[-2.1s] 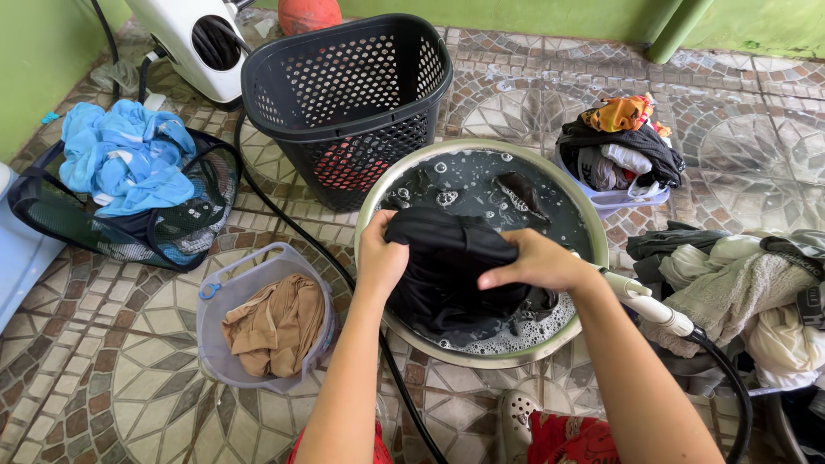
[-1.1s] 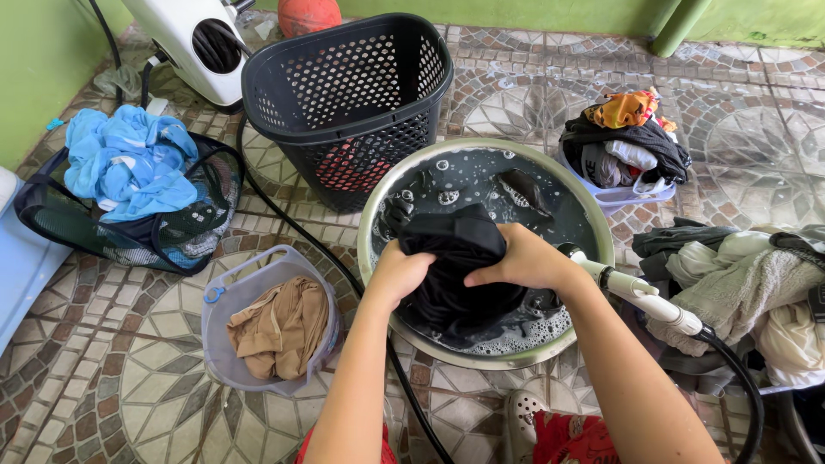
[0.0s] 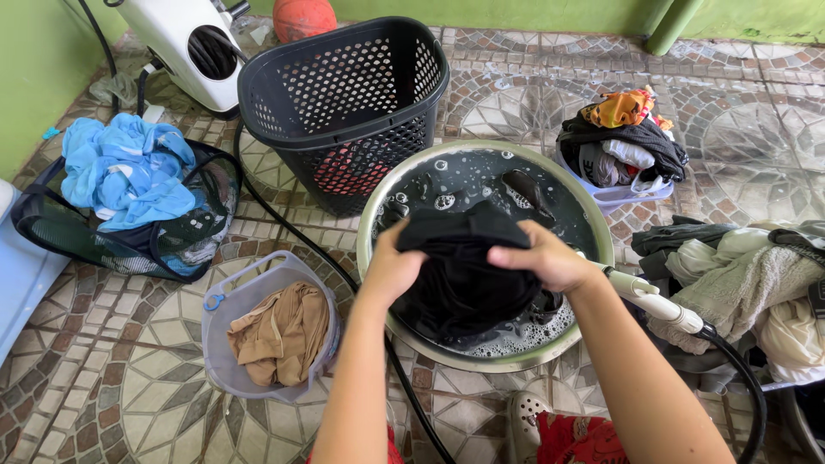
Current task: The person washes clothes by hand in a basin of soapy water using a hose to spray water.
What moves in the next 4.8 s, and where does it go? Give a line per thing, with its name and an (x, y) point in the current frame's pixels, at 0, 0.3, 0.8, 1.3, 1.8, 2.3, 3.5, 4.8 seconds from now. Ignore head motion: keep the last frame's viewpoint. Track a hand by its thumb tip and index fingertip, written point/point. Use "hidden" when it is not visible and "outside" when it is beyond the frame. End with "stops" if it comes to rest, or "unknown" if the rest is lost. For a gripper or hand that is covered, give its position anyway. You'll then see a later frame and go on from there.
black garment: (464, 271) (466, 277) (444, 278) (420, 278) (470, 279) (499, 225) (442, 219) (486, 248)
left hand: (426, 249)/(414, 214) (459, 267)/(467, 242) (396, 218)/(425, 214) (338, 232)/(379, 231) (424, 297)/(428, 265) (407, 235)/(395, 225) (430, 288)/(429, 246) (402, 172)/(392, 172)
right hand: (492, 257)/(479, 249) (483, 235)/(493, 200) (454, 281)/(455, 248) (450, 268)/(444, 266) (540, 195)/(526, 191) (665, 85)/(655, 89) (488, 259)/(500, 215) (553, 182)/(556, 169)

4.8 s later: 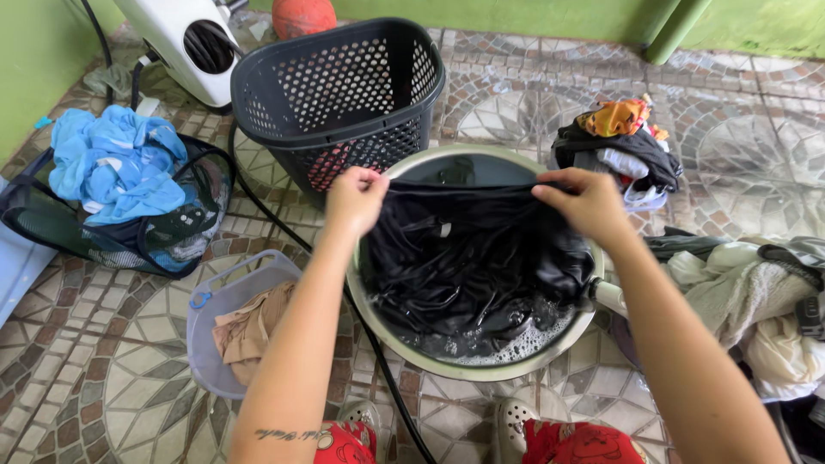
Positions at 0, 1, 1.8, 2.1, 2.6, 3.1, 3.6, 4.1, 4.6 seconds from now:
black garment: (470, 255) (470, 256) (463, 288) (488, 278) (482, 248) (474, 287) (458, 287) (454, 292) (464, 283)
white hose spray nozzle: (608, 296) (608, 296) (608, 296) (608, 296) (608, 296) (608, 296) (608, 296) (608, 296) (634, 321)
left hand: (388, 179)/(379, 177) (427, 281)/(414, 245) (460, 250)/(451, 240) (476, 285)/(467, 255) (443, 170)/(439, 167) (443, 298)/(419, 253) (431, 282)/(422, 257) (414, 270)/(423, 246) (428, 291)/(421, 245)
right hand: (537, 192)/(541, 179) (455, 275)/(449, 231) (476, 231)/(473, 220) (533, 209)/(521, 196) (586, 222)/(589, 219) (515, 282)/(508, 230) (476, 276)/(480, 235) (495, 262)/(492, 239) (552, 300)/(541, 252)

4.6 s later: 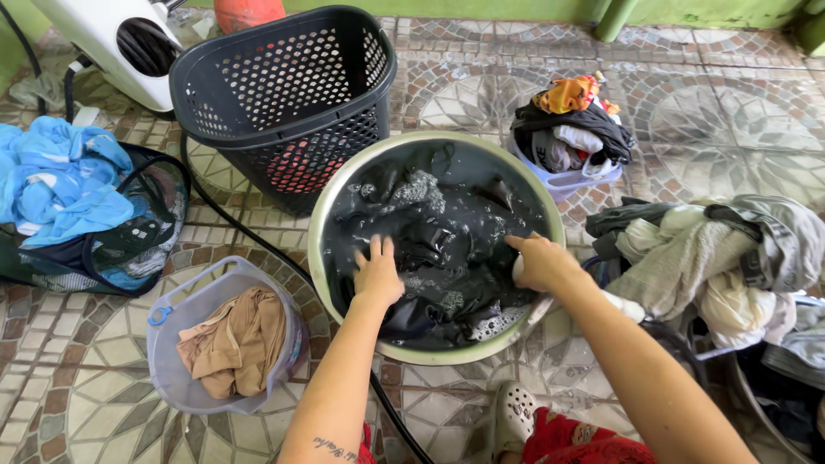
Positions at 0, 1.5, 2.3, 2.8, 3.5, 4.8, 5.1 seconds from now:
black garment: (432, 271) (429, 268) (397, 288) (395, 283) (416, 287) (435, 279) (447, 264)
white hose spray nozzle: (596, 294) (603, 306) (563, 336) stops
left hand: (397, 282)/(387, 237) (410, 286)/(395, 239) (398, 224)/(397, 224) (379, 210)/(375, 206) (398, 247)/(400, 243) (429, 278)/(411, 250) (418, 246)/(396, 217)
right hand: (519, 281)/(505, 234) (514, 239)/(534, 222) (393, 259)/(407, 231) (417, 244)/(405, 241) (434, 258)/(430, 247) (456, 249)/(442, 251) (465, 222)/(444, 230)

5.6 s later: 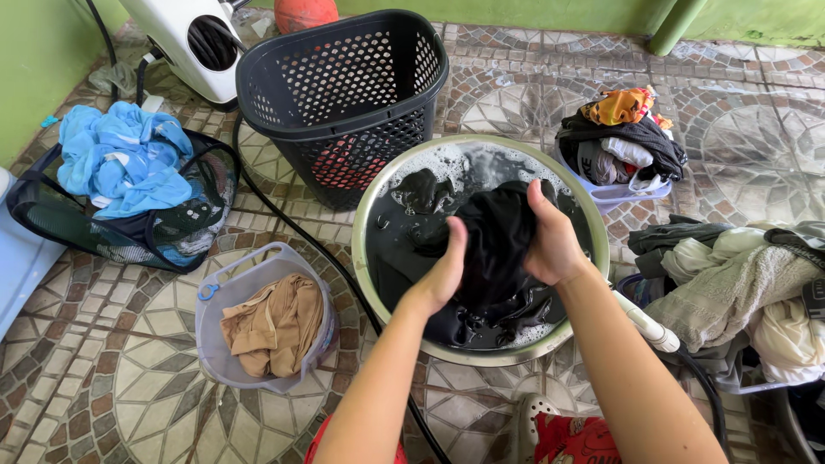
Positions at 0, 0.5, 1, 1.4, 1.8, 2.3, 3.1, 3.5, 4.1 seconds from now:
black garment: (492, 251) (462, 266) (456, 287) (453, 282) (444, 273) (473, 254) (456, 261) (456, 269) (455, 243)
left hand: (462, 224)/(490, 236) (380, 213)/(363, 237) (441, 225)/(448, 249) (438, 217)/(447, 224) (389, 201)/(398, 198) (401, 230)/(412, 217) (429, 294)/(431, 248) (448, 259)/(424, 243) (409, 254)/(410, 217)
right hand: (538, 182)/(494, 194) (538, 209)/(531, 227) (484, 254)/(466, 240) (483, 254)/(474, 247) (461, 255)/(480, 246) (553, 211)/(542, 177) (485, 278)/(479, 230) (474, 278)/(465, 249) (483, 260)/(484, 223)

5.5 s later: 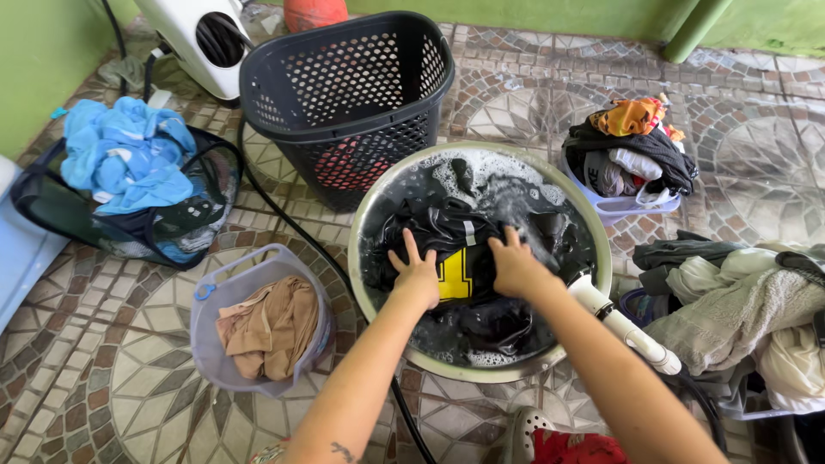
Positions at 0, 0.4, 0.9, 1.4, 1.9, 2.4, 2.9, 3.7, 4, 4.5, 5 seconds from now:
black garment: (458, 264) (454, 269) (452, 276) (471, 280) (482, 231) (481, 283) (473, 249) (451, 232) (510, 194) (437, 208) (467, 207)
left hand: (424, 304)/(433, 251) (425, 297)/(428, 261) (433, 298)/(432, 277) (419, 301)/(420, 249) (406, 228)/(416, 137) (493, 244)/(487, 200) (498, 278)/(411, 177) (397, 136)/(428, 136) (457, 117)/(497, 118) (295, 128)/(325, 115) (358, 213)/(362, 236)
right hand: (504, 279)/(491, 237) (487, 286)/(481, 250) (474, 291)/(469, 259) (513, 281)/(491, 237) (567, 216)/(544, 134) (488, 245)/(484, 219) (474, 199)/(465, 168) (461, 302)/(498, 215) (448, 253)/(463, 222) (485, 232)/(489, 195) (491, 190)/(489, 146)

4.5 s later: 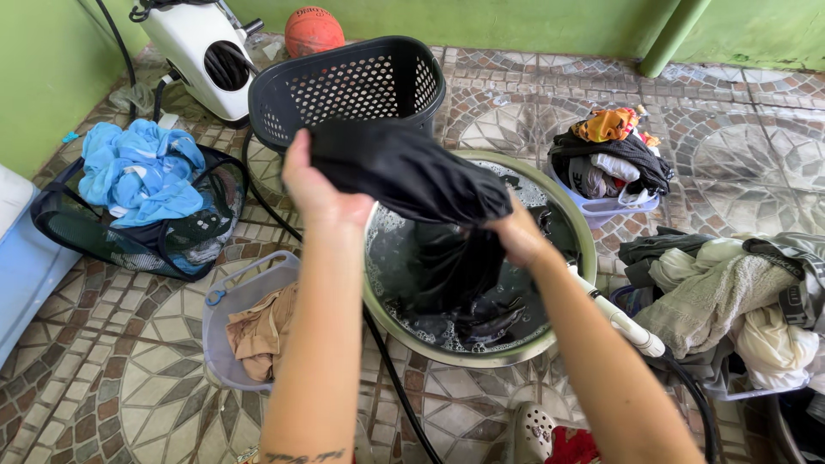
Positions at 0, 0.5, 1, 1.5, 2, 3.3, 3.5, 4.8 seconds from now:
black garment: (432, 200) (459, 200) (472, 239) (462, 250) (457, 231) (449, 276) (454, 292) (477, 245)
left hand: (306, 130)/(332, 118) (361, 210)/(364, 234) (447, 273)/(418, 227) (440, 281)/(418, 241) (431, 244)/(410, 211) (459, 262)/(461, 272) (459, 270)/(461, 279) (463, 229)/(487, 249)
right hand: (477, 223)/(480, 191) (479, 181)/(476, 142) (469, 261)/(463, 224) (456, 271)/(454, 243) (465, 228)/(464, 203) (451, 211)/(436, 219) (450, 225)/(448, 241) (506, 163)/(465, 174)

